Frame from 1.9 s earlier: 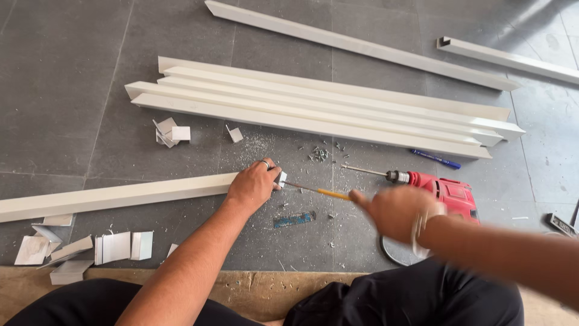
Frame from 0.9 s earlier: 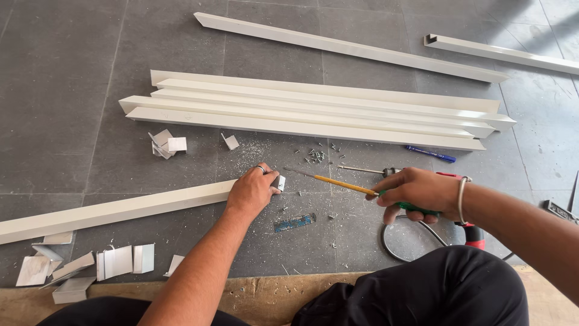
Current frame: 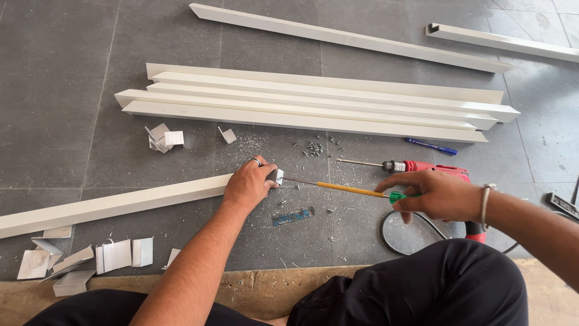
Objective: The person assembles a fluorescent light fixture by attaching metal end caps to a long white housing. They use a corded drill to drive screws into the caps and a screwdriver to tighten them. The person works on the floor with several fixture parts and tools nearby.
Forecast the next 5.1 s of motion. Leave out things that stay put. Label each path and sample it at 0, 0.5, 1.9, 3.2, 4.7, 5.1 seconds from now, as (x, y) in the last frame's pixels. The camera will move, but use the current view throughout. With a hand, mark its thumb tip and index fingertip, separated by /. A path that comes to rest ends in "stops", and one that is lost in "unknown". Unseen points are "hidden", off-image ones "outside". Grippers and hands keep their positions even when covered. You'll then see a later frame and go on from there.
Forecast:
yellow screwdriver with green handle: (366, 192) (362, 192) (369, 185) (373, 180) (359, 184) (361, 183)
L-shaped metal end cap: (276, 177) (275, 175) (277, 176) (277, 175) (284, 175) (303, 185)
left hand: (273, 185)/(274, 169) (273, 186)/(273, 169) (272, 183)/(274, 168) (276, 185)/(275, 169) (289, 185)/(278, 169) (308, 197)/(299, 181)
right hand: (391, 206)/(374, 191) (390, 207)/(375, 191) (388, 194)/(393, 200) (403, 184)/(391, 164) (384, 193)/(387, 169) (308, 185)/(312, 186)

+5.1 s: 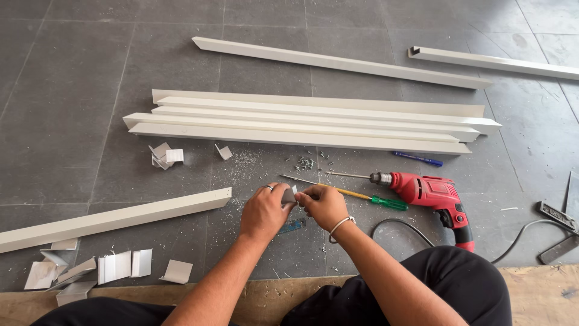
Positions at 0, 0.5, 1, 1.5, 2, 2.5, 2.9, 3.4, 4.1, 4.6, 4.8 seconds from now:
long white metal housing: (119, 217) (119, 217) (119, 217) (119, 217) (92, 225) (119, 238) (139, 228) (141, 233) (146, 234) stops
L-shaped metal end cap: (290, 195) (292, 192) (294, 192) (287, 187) (302, 200) (305, 201) (300, 198) (299, 205) (293, 211) stops
left hand: (295, 206)/(286, 191) (295, 202)/(286, 193) (301, 198)/(288, 199) (285, 198)/(286, 189) (210, 215)/(204, 180) (265, 221)/(260, 194) (268, 220)/(263, 197) (268, 227)/(261, 209) (282, 226)/(277, 206) stops
right hand: (295, 195)/(299, 197) (299, 192)/(302, 192) (300, 189)/(297, 191) (313, 183)/(307, 185) (300, 197)/(297, 188) (297, 209)/(301, 196) (293, 211)/(297, 191) (295, 214)/(293, 198) (289, 224)/(285, 203) stops

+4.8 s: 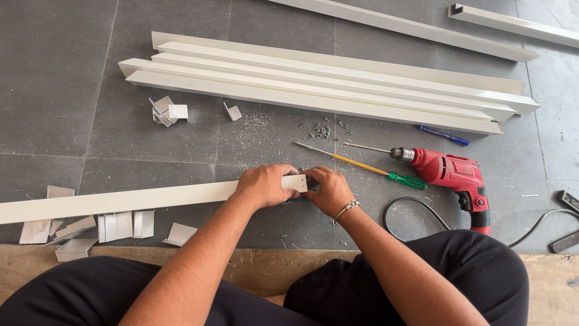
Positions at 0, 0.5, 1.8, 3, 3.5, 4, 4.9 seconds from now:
long white metal housing: (152, 198) (154, 199) (163, 197) (186, 193) (304, 180) (237, 188) (168, 200)
red corded drill: (452, 171) (452, 171) (452, 171) (452, 171) (452, 171) (452, 171) (476, 142)
right hand: (304, 194)/(302, 175) (305, 194)/(303, 176) (349, 131)/(348, 127) (341, 146)/(339, 146) (355, 141)/(340, 132) (365, 150)/(349, 134) (516, 136)/(476, 160)

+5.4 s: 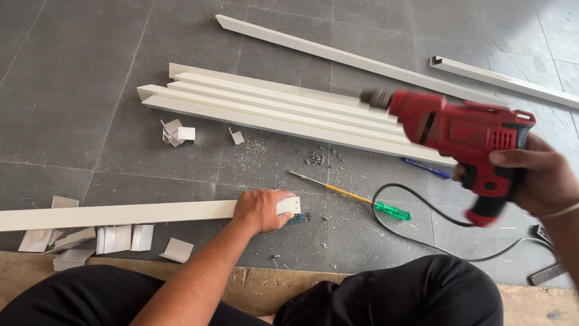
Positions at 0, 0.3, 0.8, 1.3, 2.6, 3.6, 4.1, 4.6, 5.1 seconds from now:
long white metal housing: (149, 214) (147, 214) (145, 214) (147, 214) (154, 211) (154, 206) (155, 206) (155, 206) (151, 184)
red corded drill: (461, 131) (447, 179) (414, 181) (412, 180) (342, 185) (328, 196) (336, 207) (424, 204) (431, 219)
left hand: (290, 216)/(292, 195) (289, 218)/(289, 196) (288, 219)/(288, 197) (289, 219)/(288, 197) (291, 220)/(290, 197) (291, 220)/(292, 197) (293, 220)/(293, 196) (292, 223)/(293, 195) (289, 191)/(284, 183)
right hand: (499, 161)/(471, 134) (478, 207)/(469, 162) (422, 210)/(426, 166) (421, 207)/(427, 167) (347, 221)/(337, 169) (358, 227)/(325, 180) (371, 231)/(328, 188) (438, 232)/(429, 174) (441, 206)/(444, 227)

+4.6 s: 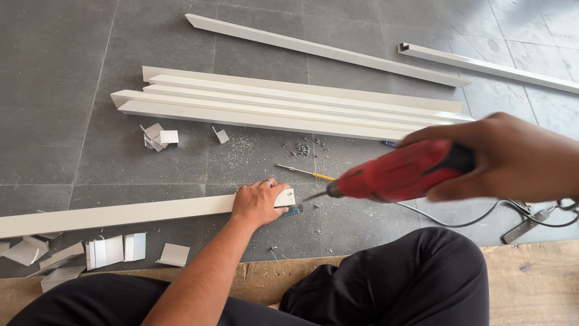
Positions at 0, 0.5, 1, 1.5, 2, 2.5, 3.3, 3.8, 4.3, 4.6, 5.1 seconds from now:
long white metal housing: (147, 212) (143, 189) (149, 185) (203, 186) (120, 205) (131, 203) (152, 192) (150, 191) (154, 186) stops
yellow screwdriver with green handle: (326, 177) (326, 177) (350, 169) (384, 121) (337, 96) (284, 112) (312, 123) (312, 123) (307, 117) (307, 119) (311, 123)
red corded drill: (412, 172) (416, 192) (409, 211) stops
L-shaped metal end cap: hidden (289, 172) (289, 170) (287, 180) (287, 194) (290, 200) (288, 207) stops
left hand: (286, 213)/(284, 187) (281, 181)/(275, 174) (279, 172)/(272, 175) (292, 196)/(279, 177) (287, 212)/(269, 185) (288, 214)/(274, 186) (288, 221)/(274, 196) (290, 222)/(273, 200) stops
right hand: (426, 198)/(412, 148) (422, 181)/(427, 200) (364, 184)/(365, 168) (396, 126)/(386, 121) (338, 95)/(348, 87) (286, 96)/(294, 97) (319, 113)/(325, 112) (318, 111)/(325, 107) (317, 105)/(318, 98) (317, 105)/(321, 100) (322, 107)/(326, 105)

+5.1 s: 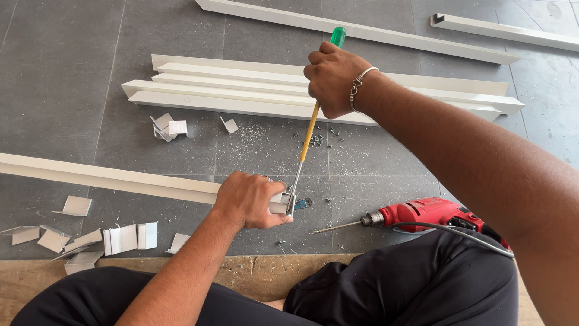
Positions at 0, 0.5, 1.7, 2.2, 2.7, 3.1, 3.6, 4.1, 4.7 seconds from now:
long white metal housing: (147, 183) (149, 183) (128, 174) (133, 174) (134, 171) (138, 177) (139, 188) (148, 184) (145, 184)
yellow screwdriver with green handle: (315, 115) (320, 119) (334, 163) (334, 163) (327, 150) (317, 158) (321, 161) stops
L-shaped metal end cap: (290, 205) (291, 207) (290, 174) (291, 175) (288, 170) hidden hidden hidden hidden
left hand: (291, 223)/(273, 199) (291, 224)/(274, 200) (292, 193)/(274, 169) (293, 194)/(275, 168) (286, 189)/(270, 164) (267, 185)/(273, 157) (270, 194)/(272, 169) (284, 194)/(278, 168) (286, 191)/(279, 169)
right hand: (330, 95)/(335, 93) (337, 101)/(343, 99) (344, 169)/(351, 169) (345, 168)/(351, 166) (338, 164)/(345, 167) (320, 173)/(320, 167) (295, 188)/(299, 185) (314, 212)/(309, 210) (305, 236)/(306, 236)

